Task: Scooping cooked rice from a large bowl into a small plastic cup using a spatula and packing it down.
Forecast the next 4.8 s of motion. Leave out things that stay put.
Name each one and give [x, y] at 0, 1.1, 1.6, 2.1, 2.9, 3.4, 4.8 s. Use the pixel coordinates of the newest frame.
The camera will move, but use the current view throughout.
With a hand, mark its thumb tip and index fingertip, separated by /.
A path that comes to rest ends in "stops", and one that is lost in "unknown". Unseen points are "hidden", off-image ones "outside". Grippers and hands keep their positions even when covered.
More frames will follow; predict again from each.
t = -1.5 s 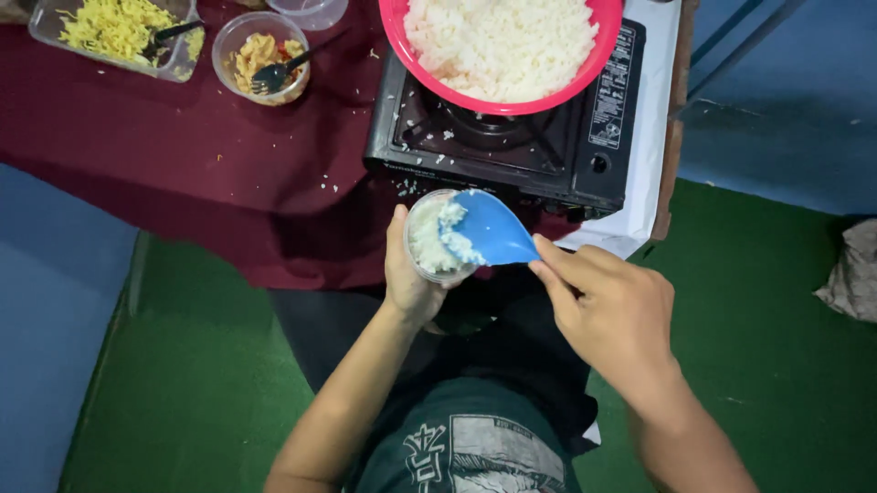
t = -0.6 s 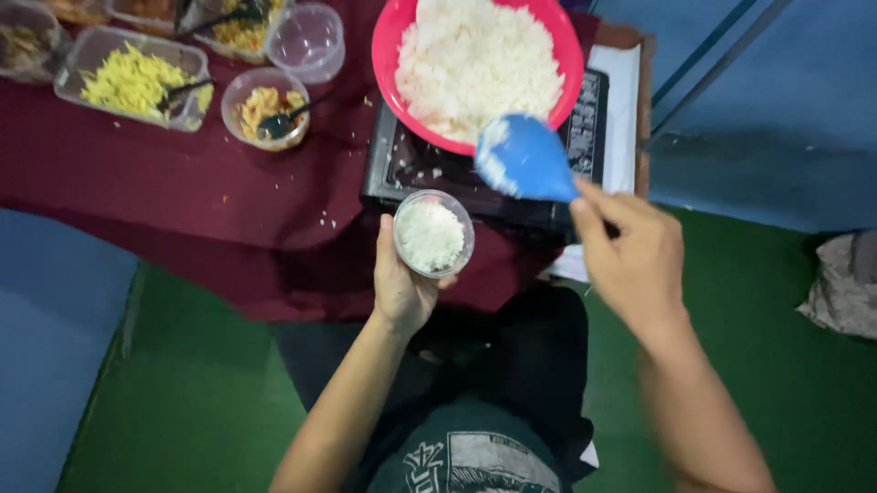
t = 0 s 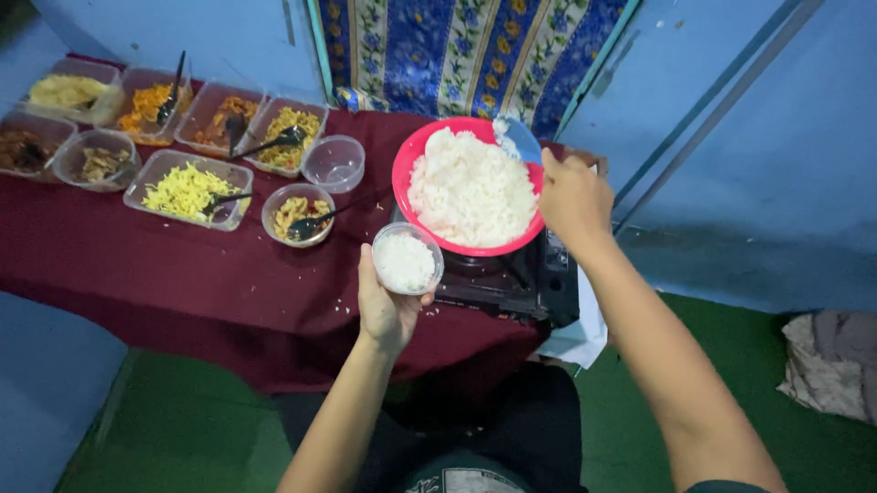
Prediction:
small clear plastic cup of rice: [407, 260] [407, 254] [410, 255] [405, 259] [418, 290] [432, 316] [430, 318]
blue plastic rice spatula: [526, 147] [494, 199] [494, 207] [518, 194] [468, 277] [487, 291] [492, 299]
left hand: [360, 239]/[413, 239] [363, 231]/[414, 236] [367, 232]/[419, 240] [358, 235]/[415, 241] [373, 266]/[427, 270] [392, 285]/[442, 293] [398, 303]/[441, 284]
right hand: [551, 178]/[543, 156] [514, 218]/[505, 210] [515, 220]/[504, 212] [535, 215]/[531, 201] [506, 300]/[492, 283] [528, 310]/[510, 293] [531, 322]/[519, 304]

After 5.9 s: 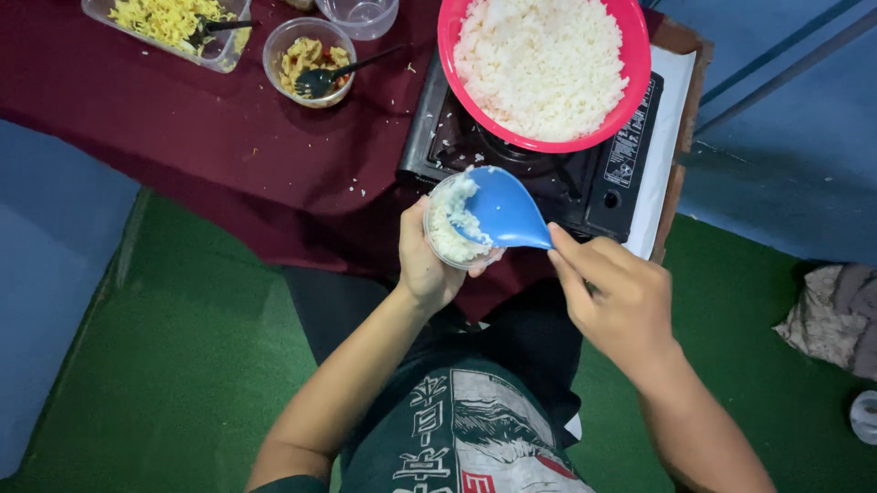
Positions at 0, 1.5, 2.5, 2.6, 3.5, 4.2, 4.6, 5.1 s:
small clear plastic cup of rice: [462, 222] [475, 235] [474, 228] [472, 227] [457, 233] [457, 247] [458, 240] [466, 235]
blue plastic rice spatula: [521, 219] [534, 236] [539, 222] [539, 226] [528, 246] [550, 228] [563, 227] [546, 227]
left hand: [431, 199]/[485, 202] [443, 201]/[495, 230] [441, 192]/[491, 224] [442, 186]/[494, 218] [435, 187]/[483, 194] [424, 197]/[476, 203] [415, 202]/[468, 199] [426, 199]/[479, 198]
right hand: [559, 249]/[546, 236] [587, 247]/[564, 235] [587, 248]/[568, 236] [588, 251]/[568, 241] [580, 264]/[555, 260] [596, 254]/[577, 247] [590, 274]/[591, 253] [583, 275]/[576, 258]

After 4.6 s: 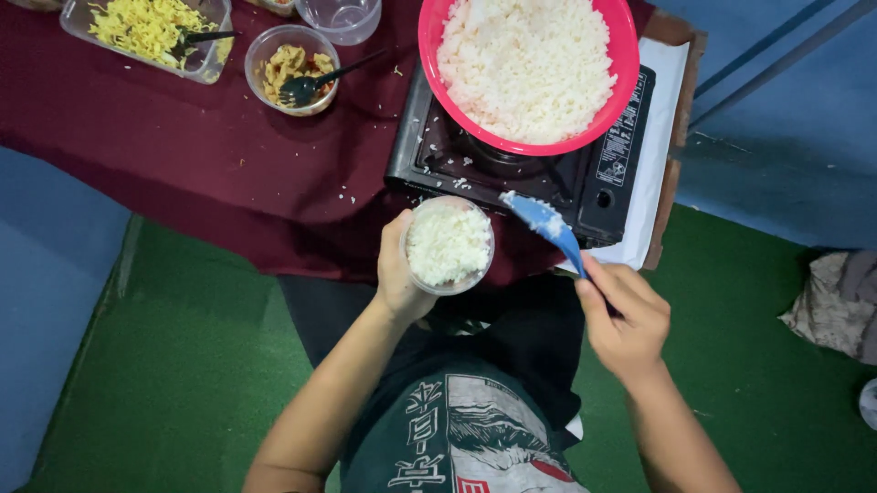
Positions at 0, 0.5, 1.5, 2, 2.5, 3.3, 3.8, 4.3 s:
blue plastic rice spatula: [554, 230] [534, 232] [500, 245] [540, 257] [575, 219] [508, 234] [489, 224] [469, 197]
left hand: [403, 208]/[458, 204] [414, 206]/[468, 202] [424, 204]/[476, 205] [430, 216]/[479, 217] [406, 206]/[460, 204] [426, 201]/[471, 227] [409, 214]/[448, 196] [397, 217]/[434, 198]
right hand: [583, 277]/[582, 257] [574, 280]/[565, 263] [545, 269]/[525, 251] [591, 266]/[569, 250] [630, 239]/[617, 226] [548, 265]/[538, 250] [529, 252]/[517, 240] [512, 229]/[501, 220]

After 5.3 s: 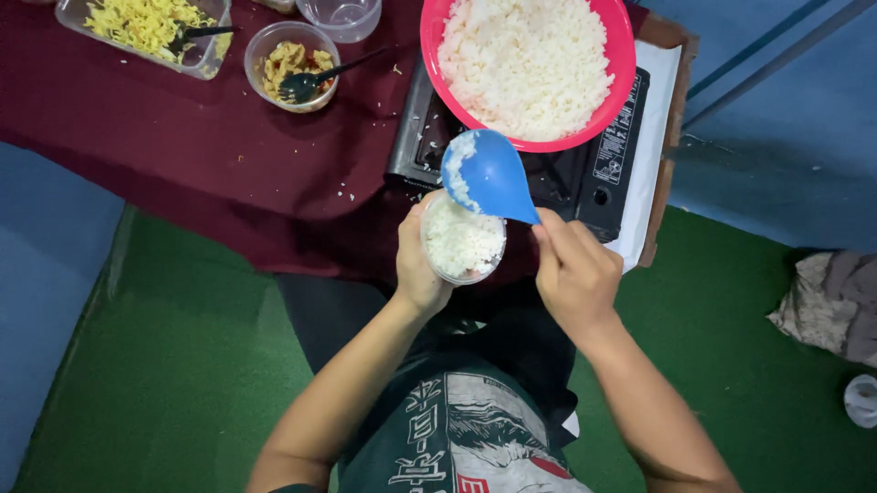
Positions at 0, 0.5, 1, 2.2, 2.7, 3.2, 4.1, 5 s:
small clear plastic cup of rice: [463, 238] [472, 249] [457, 239] [461, 232] [466, 231] [464, 238] [456, 237] [464, 210]
blue plastic rice spatula: [502, 186] [501, 170] [513, 231] [529, 241] [519, 252] [508, 242] [499, 252] [515, 236]
left hand: [414, 207]/[453, 193] [426, 221]/[474, 200] [414, 215]/[453, 192] [412, 188]/[476, 226] [427, 202]/[489, 221] [427, 200]/[490, 215] [453, 250]/[431, 213] [423, 186]/[488, 188]
right hand: [541, 226]/[534, 212] [535, 215]/[538, 193] [555, 266]/[544, 245] [561, 275]/[562, 251] [559, 277]/[554, 250] [552, 276]/[537, 246] [537, 275]/[528, 244] [555, 268]/[551, 235]

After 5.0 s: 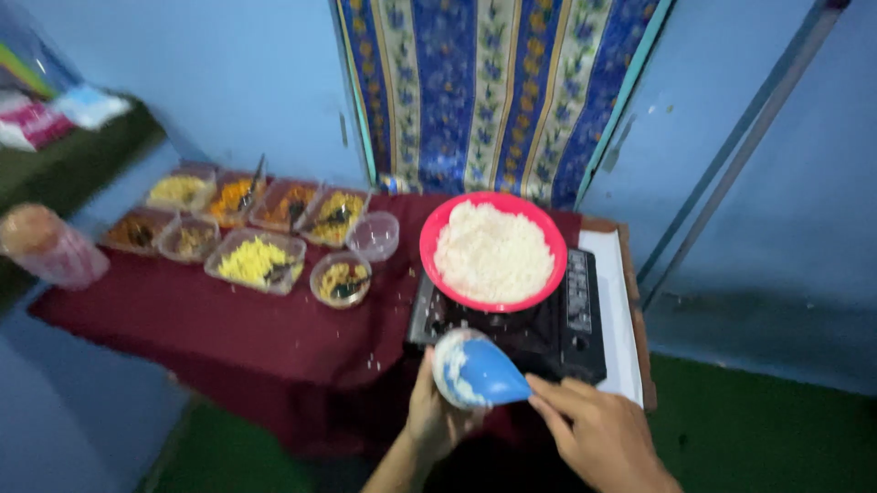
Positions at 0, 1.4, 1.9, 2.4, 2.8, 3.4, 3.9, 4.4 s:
small clear plastic cup of rice: [463, 368] [461, 387] [468, 392] [462, 390] [460, 389] [462, 389] [455, 391] [453, 390]
left hand: [429, 352]/[480, 350] [429, 355]/[473, 353] [433, 359]/[468, 355] [430, 358]/[470, 355] [431, 358]/[476, 357] [430, 362]/[472, 357] [421, 356]/[468, 372] [426, 364]/[470, 362]
right hand: [536, 404]/[527, 376] [533, 401]/[523, 380] [537, 400]/[527, 379] [535, 409]/[526, 387] [538, 418]/[527, 393] [535, 418]/[525, 400] [537, 396]/[524, 390] [545, 407]/[532, 387]

